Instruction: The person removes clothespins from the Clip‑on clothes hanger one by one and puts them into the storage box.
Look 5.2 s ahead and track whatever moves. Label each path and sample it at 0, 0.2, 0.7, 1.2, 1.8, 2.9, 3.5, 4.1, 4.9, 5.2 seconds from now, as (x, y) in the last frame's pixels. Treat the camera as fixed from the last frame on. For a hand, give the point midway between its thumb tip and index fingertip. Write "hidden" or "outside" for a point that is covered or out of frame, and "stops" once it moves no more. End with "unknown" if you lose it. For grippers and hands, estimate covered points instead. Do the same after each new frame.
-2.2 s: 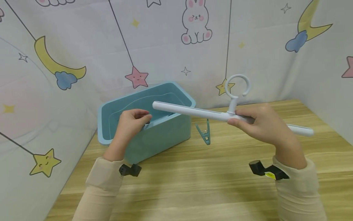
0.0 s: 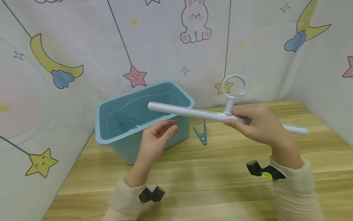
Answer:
white clothes hanger: (227, 117) (227, 117) (223, 119) (218, 122) (217, 123) (217, 123) (218, 124) (218, 123) (219, 120) (220, 118)
teal clothespin: (202, 135) (202, 135) (202, 135) (195, 142) (195, 142) (192, 142) (191, 141) (189, 137) (193, 128) (193, 127)
left hand: (173, 126) (176, 127) (182, 130) (189, 134) (195, 133) (195, 133) (195, 132) (194, 131) (189, 124) (189, 121)
right hand: (225, 124) (224, 125) (221, 126) (215, 129) (214, 130) (214, 130) (215, 130) (215, 130) (215, 127) (216, 126)

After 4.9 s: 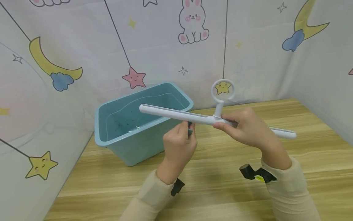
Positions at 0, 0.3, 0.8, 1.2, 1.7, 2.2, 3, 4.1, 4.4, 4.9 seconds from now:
white clothes hanger: (217, 120) (218, 119) (221, 116) (224, 115) (226, 114) (226, 114) (224, 116) (225, 133) (225, 145) (223, 156)
teal clothespin: (190, 129) (189, 127) (184, 125) (175, 122) (156, 110) (153, 108) hidden hidden hidden hidden
left hand: (187, 125) (187, 122) (185, 122) (177, 118) (161, 107) (158, 106) (159, 109) (147, 110) (155, 120) (163, 131)
right hand: (213, 128) (214, 126) (221, 125) (223, 123) (224, 122) (225, 122) (224, 124) (225, 140) (225, 150) (220, 160)

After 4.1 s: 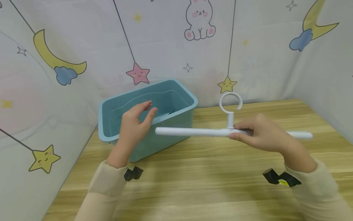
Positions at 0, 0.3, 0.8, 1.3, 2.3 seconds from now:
white clothes hanger: (231, 132) (231, 144) (228, 154) (223, 161) hidden
left hand: (152, 106) (161, 117) (169, 128) (179, 141) unknown
right hand: (231, 139) (231, 149) (225, 159) (221, 165) unknown

